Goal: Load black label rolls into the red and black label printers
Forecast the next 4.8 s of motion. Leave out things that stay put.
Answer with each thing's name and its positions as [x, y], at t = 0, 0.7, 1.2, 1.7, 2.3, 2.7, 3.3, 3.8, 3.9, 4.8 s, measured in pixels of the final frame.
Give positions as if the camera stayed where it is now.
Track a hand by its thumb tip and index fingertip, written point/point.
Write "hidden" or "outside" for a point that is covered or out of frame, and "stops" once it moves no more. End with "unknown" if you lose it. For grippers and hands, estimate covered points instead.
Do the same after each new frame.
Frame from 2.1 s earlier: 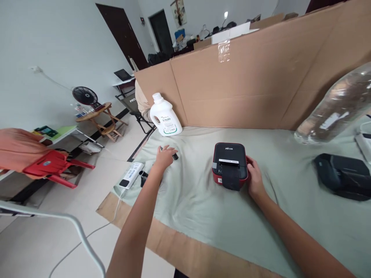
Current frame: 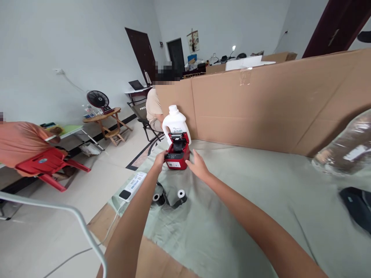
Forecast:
small black label printer: [357, 207] [357, 207] [357, 207] [357, 207] [357, 207] [357, 207] [357, 207] [294, 190] [252, 181] [244, 189]
left hand: [167, 151]/[168, 149] [181, 145]/[175, 143] [183, 147]/[178, 143] [174, 153]/[169, 151] [168, 150]/[167, 154] [169, 149]/[169, 152] [230, 204]/[236, 191] outside/[289, 262] outside/[287, 264] [225, 189]/[233, 181]
right hand: [189, 159]/[193, 148] [185, 134]/[185, 129] [184, 134]/[183, 132] [183, 144]/[185, 140] [184, 150]/[186, 146] unknown

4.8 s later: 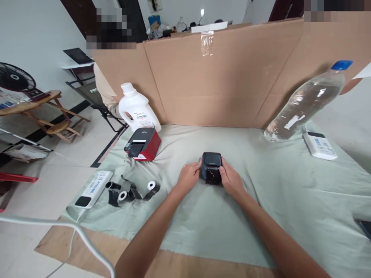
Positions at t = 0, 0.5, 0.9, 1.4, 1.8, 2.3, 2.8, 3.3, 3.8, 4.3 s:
small black label printer: [212, 167] [213, 168] [212, 164] [211, 166] [211, 156] [213, 161] [213, 165] stops
black label roll: [153, 187] [153, 187] [153, 187] [153, 187] [153, 187] [150, 186] [199, 163] [209, 162] [204, 163] [212, 158]
black label roll: hidden hidden [212, 159] [213, 150] [153, 156] [152, 166] stops
left hand: [197, 170]/[203, 161] [205, 169]/[203, 160] [206, 170]/[203, 160] [199, 164]/[203, 161] [203, 171]/[202, 160] [202, 170]/[204, 161] [194, 163]/[198, 161] [206, 168]/[208, 161] [208, 168]/[203, 154] [209, 173]/[201, 157]
right hand: [221, 167]/[220, 157] [225, 163]/[218, 155] [218, 154]/[215, 152] [214, 151]/[215, 147] [149, 160]/[149, 156] [144, 186]/[150, 182] [200, 170]/[197, 160] [212, 160]/[213, 154] [210, 169]/[205, 151] [220, 159]/[212, 153]

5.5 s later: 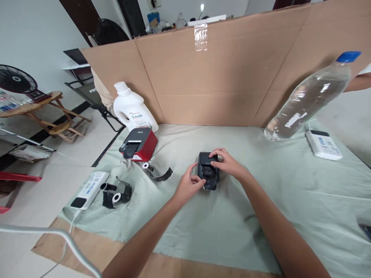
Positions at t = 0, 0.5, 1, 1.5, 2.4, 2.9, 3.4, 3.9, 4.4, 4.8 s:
red and black label printer: [139, 144] [139, 144] [139, 144] [139, 144] [139, 144] [170, 143] [208, 164] [208, 163] [209, 157] [205, 160]
small black label printer: [208, 168] [208, 169] [205, 164] [280, 164] [293, 165] stops
black label roll: [147, 167] [147, 167] [143, 168] [130, 194] stops
left hand: [206, 180]/[197, 165] [202, 178]/[199, 165] [141, 177]/[151, 165] [130, 199]/[134, 190] [124, 145]/[127, 144] [158, 153]/[157, 143] [198, 175]/[194, 160] [189, 174]/[196, 167] [189, 179]/[196, 170] [187, 178]/[195, 169]
right hand: [212, 162]/[209, 157] [209, 162]/[209, 151] [196, 173]/[205, 149] [271, 170]/[286, 146] [138, 163]/[150, 141] unknown

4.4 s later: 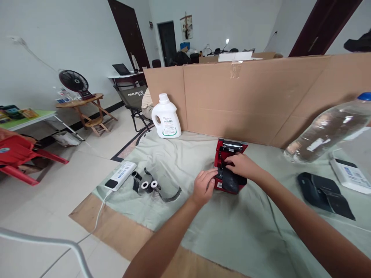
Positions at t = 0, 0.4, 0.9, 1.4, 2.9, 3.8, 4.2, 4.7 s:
black label roll: [155, 185] [155, 185] [155, 185] [154, 183] [228, 178] hidden hidden hidden
black label roll: [228, 166] [230, 161] [170, 151] [168, 156] stops
left hand: [213, 179]/[220, 173] [212, 178]/[219, 172] [214, 181]/[218, 177] [214, 178]/[217, 167] [219, 185]/[228, 180] [220, 183]/[222, 169] [216, 177]/[221, 165] [194, 161]/[198, 154]
right hand: [228, 165]/[225, 165] [226, 162]/[225, 160] [166, 153]/[167, 151] [148, 186]/[156, 181] [236, 153]/[237, 156] [239, 164]/[241, 153] [240, 168]/[239, 154] [246, 165]/[241, 159]

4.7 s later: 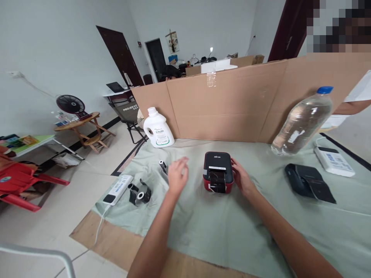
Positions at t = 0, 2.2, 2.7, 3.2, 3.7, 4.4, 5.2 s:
red and black label printer: [218, 171] [158, 154] stops
small black label printer: [304, 181] [304, 181] [300, 179] [255, 175] [220, 171] stops
left hand: [184, 166]/[188, 159] [147, 152]/[151, 155] [142, 151]/[145, 150] [233, 232]/[238, 212] [228, 229]/[232, 209] [205, 174]/[211, 167] [212, 170]/[212, 165]
right hand: [232, 164]/[229, 158] [158, 166]/[165, 149] [282, 165]/[296, 159] unknown

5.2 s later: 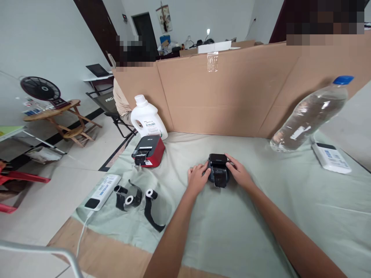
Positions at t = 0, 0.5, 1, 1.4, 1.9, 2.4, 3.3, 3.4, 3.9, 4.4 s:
small black label printer: [218, 170] [217, 166] [214, 171] [213, 167] [210, 169] [211, 174] [217, 164] stops
black label roll: hidden [219, 164] [211, 151] [146, 170] [147, 175] stops
black label roll: [151, 195] [151, 195] [151, 195] [151, 195] [148, 194] [201, 164] [218, 162] stops
left hand: [209, 169]/[210, 162] [210, 169]/[210, 162] [210, 169]/[210, 163] [210, 169]/[210, 163] [210, 168]/[209, 162] [203, 165]/[200, 157] [215, 175]/[216, 169] [215, 176]/[216, 169] [215, 175]/[216, 168] [210, 179]/[218, 169]
right hand: [227, 161]/[224, 154] [223, 155]/[223, 156] [213, 148]/[213, 144] [146, 174]/[145, 170] [142, 194]/[150, 194] [201, 169]/[202, 163] [223, 160]/[218, 157] [223, 160]/[217, 157] [221, 160]/[216, 157] [220, 151]/[225, 143]

